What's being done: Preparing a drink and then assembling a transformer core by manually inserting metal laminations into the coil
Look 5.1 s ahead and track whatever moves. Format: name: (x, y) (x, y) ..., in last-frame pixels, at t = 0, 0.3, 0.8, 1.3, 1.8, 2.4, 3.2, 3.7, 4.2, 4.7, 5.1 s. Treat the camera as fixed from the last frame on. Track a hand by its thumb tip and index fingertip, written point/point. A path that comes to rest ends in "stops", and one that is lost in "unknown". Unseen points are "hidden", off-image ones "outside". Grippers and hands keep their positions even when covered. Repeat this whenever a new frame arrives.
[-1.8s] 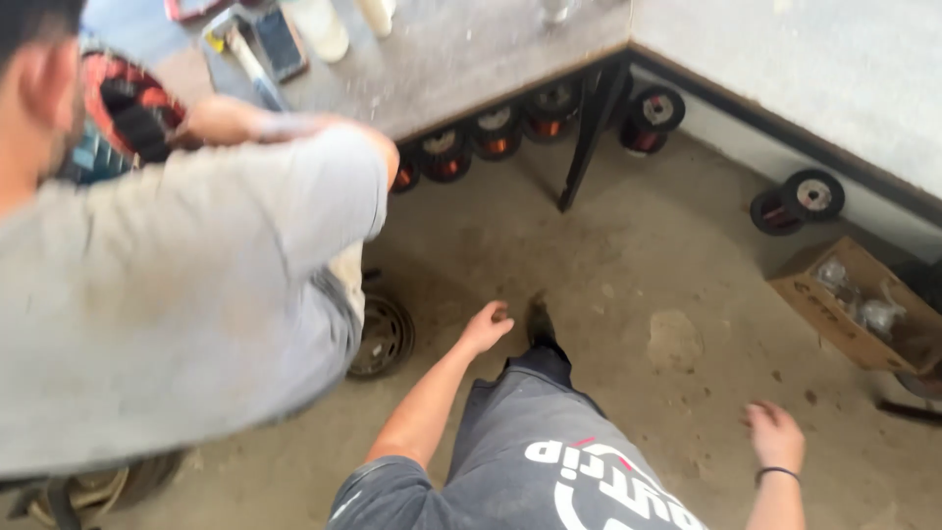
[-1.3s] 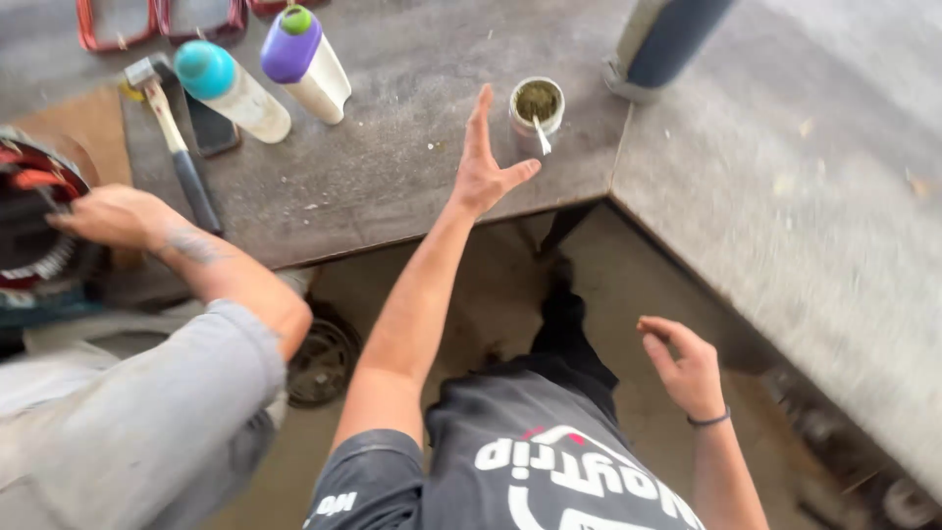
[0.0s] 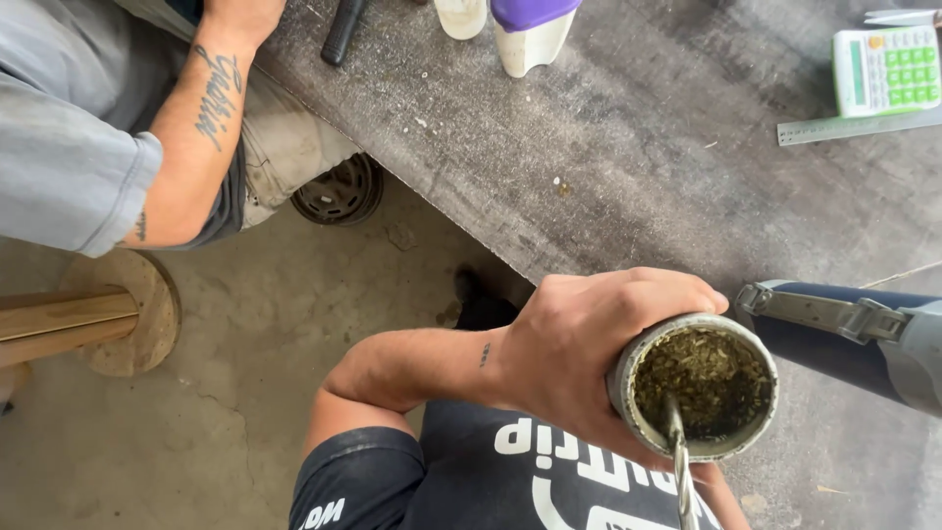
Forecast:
metal mate cup with straw: (693, 387) (668, 370) (442, 324) (359, 317) (552, 257) (599, 278) (608, 270) stops
sugar bottle with teal cap: (461, 16) (461, 16) (461, 16) outside (680, 291) (703, 255) (634, 282) stops
left hand: (690, 469)/(703, 306) (630, 449)/(650, 292) (434, 383)/(397, 271) (364, 345)/(335, 279) (546, 297)/(553, 221) (608, 305)/(619, 233) stops
right hand: (682, 395)/(684, 397) (716, 366)/(718, 372) (525, 203)/(524, 188) outside (672, 329)/(762, 237) (673, 294)/(728, 211) (618, 316)/(622, 241) (619, 324)/(608, 227) (626, 326)/(600, 217) (625, 330)/(597, 230) (620, 324)/(595, 226)

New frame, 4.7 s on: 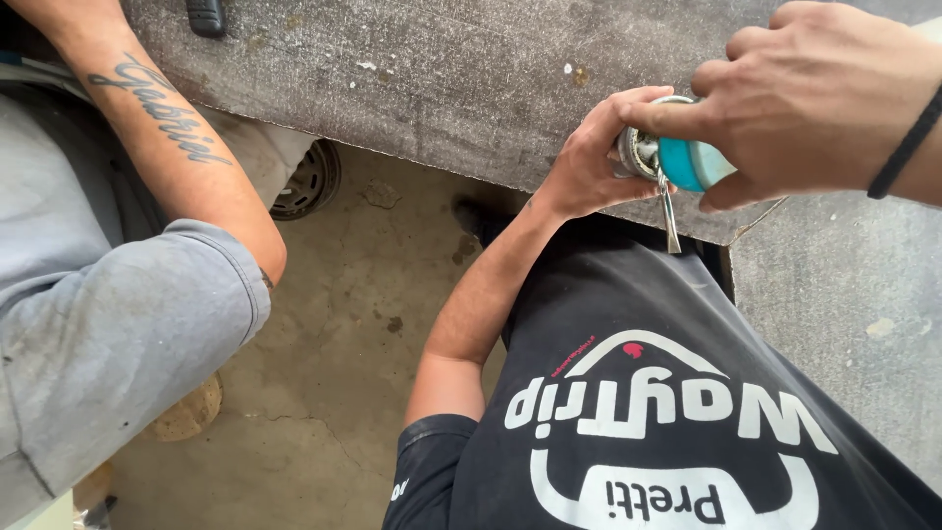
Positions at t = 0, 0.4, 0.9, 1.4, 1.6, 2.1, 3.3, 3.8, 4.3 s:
metal mate cup with straw: (642, 146) (643, 147) (646, 147) (644, 148) (671, 148) (672, 147) (695, 143) stops
sugar bottle with teal cap: (695, 159) (693, 157) (701, 161) (696, 162) (760, 159) outside outside stops
blue and grey thermos: outside outside outside outside outside outside outside outside (929, 181)
left hand: (669, 187)/(663, 97) (670, 186)/(663, 96) (675, 190)/(668, 99) (675, 191)/(668, 98) (683, 197)/(674, 104) (683, 196)/(679, 103) (700, 197)/(708, 99) (687, 203)/(692, 106) (690, 199)/(697, 104)
right hand: (715, 220)/(638, 107) (708, 215)/(633, 103) (715, 210)/(644, 102) (710, 213)/(636, 102) (767, 218)/(713, 90) (737, 12)/outside (897, 161)/outside (887, 256)/outside (883, 250)/outside

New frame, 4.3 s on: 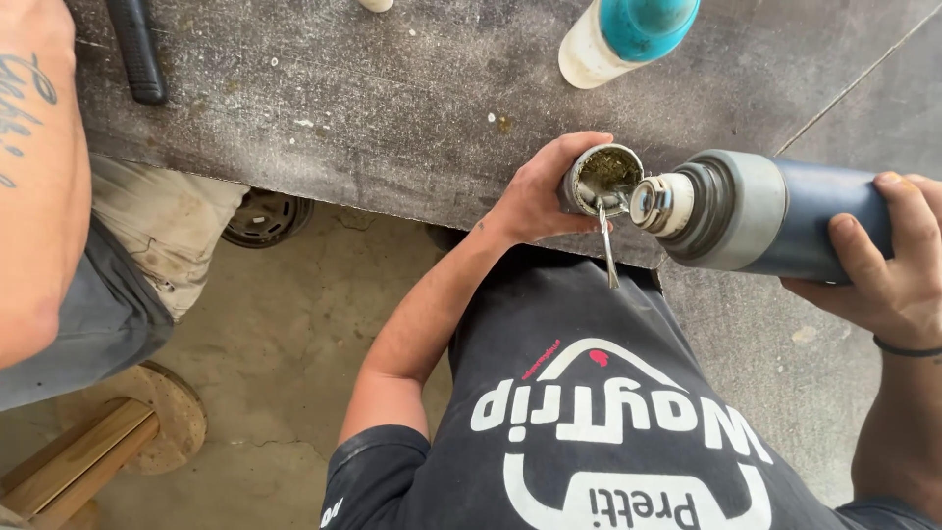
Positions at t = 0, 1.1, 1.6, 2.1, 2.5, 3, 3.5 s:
blue and grey thermos: (780, 215) (785, 221) (823, 184) (807, 170) (760, 224) (757, 223) (760, 203)
right hand: (779, 266)/(840, 221) (756, 274)/(871, 226) (756, 224)/(904, 220) (755, 236)/(923, 179) (749, 283)/(837, 215) (753, 274)/(831, 215) (721, 257)/(869, 210)

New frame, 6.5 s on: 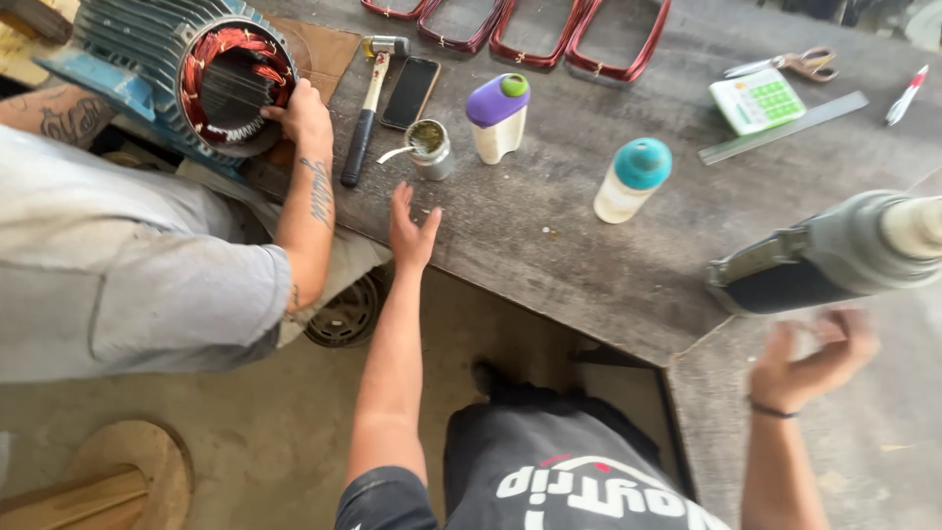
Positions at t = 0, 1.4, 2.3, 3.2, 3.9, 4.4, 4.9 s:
left hand: (440, 216)/(408, 187) outside outside (11, 337)/(24, 336) outside outside outside
right hand: (792, 328)/(845, 318) outside (48, 510)/(55, 500) (140, 352)/(148, 350) (12, 107)/(17, 102) (56, 89)/(56, 90) (69, 91)/(58, 94)

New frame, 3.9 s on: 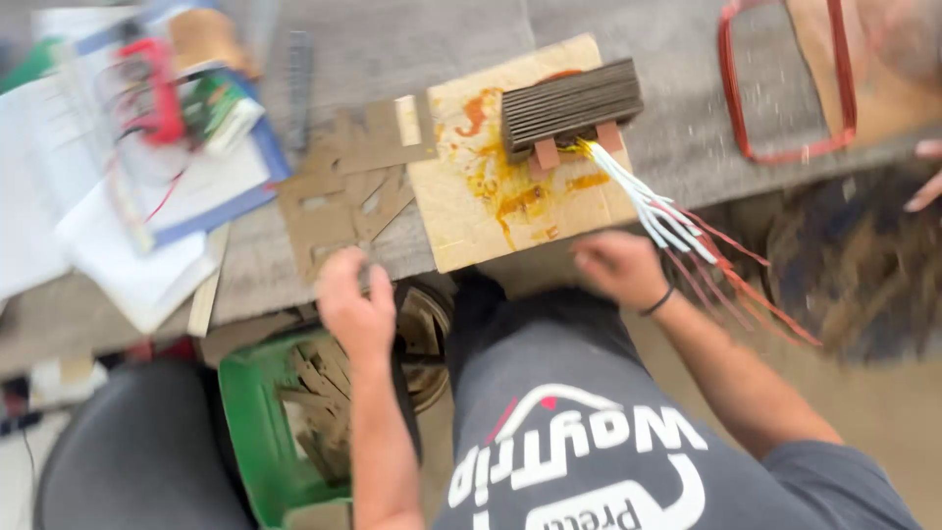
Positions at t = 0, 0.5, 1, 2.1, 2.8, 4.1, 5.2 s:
E-shaped metal lamination: hidden (319, 201) (328, 141) (575, 167) (628, 121) (632, 122) (582, 103)
left hand: (381, 274)/(368, 257) (356, 232)/(318, 189) (363, 192)/(324, 137) (520, 196)/(537, 150) (513, 63)/(539, 56) (526, 105)/(541, 100) (495, 121)/(507, 120)
right hand: (579, 262)/(574, 251) (607, 195)/(613, 195) (629, 183)/(637, 195) (634, 166)/(627, 162) (736, 152)/(722, 144) (730, 138)/(730, 160) (638, 103)/(637, 102)

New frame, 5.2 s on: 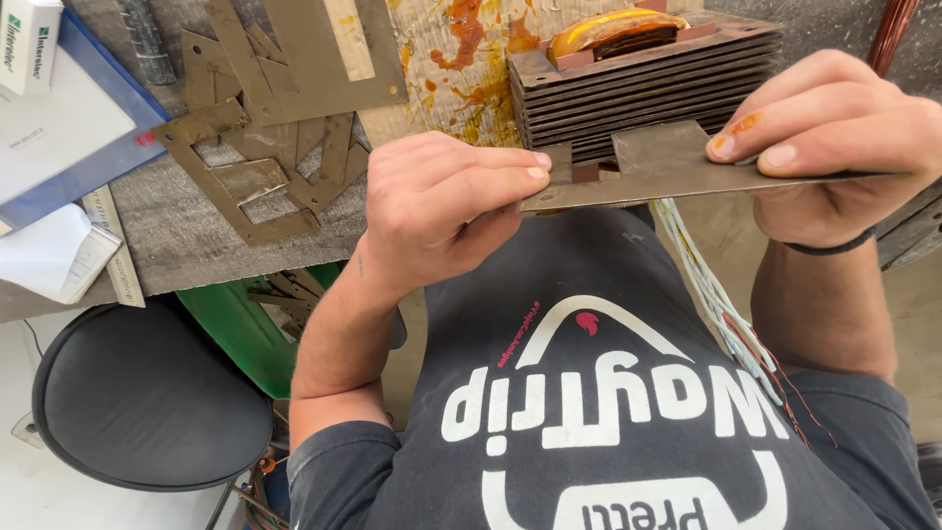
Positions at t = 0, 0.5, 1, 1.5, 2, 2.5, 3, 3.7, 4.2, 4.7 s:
E-shaped metal lamination: (677, 168) (668, 166) (653, 168) (641, 161) (656, 148) (647, 143) (635, 149) stops
left hand: (515, 175)/(539, 184) (511, 170)/(528, 178) (516, 187)/(518, 177) (549, 183)/(562, 165) (584, 130)/(601, 162) (544, 143)/(576, 175) (573, 133)/(582, 154) (536, 138)/(582, 165) (569, 127)/(589, 157) (538, 137)/(586, 159)
right hand: (774, 183)/(771, 161) (750, 183)/(743, 169) (740, 177)/(725, 170) (729, 165)/(693, 158) (716, 141)/(701, 138) (776, 78)/(731, 109) (764, 115)/(718, 119) (760, 122)/(733, 115) stops

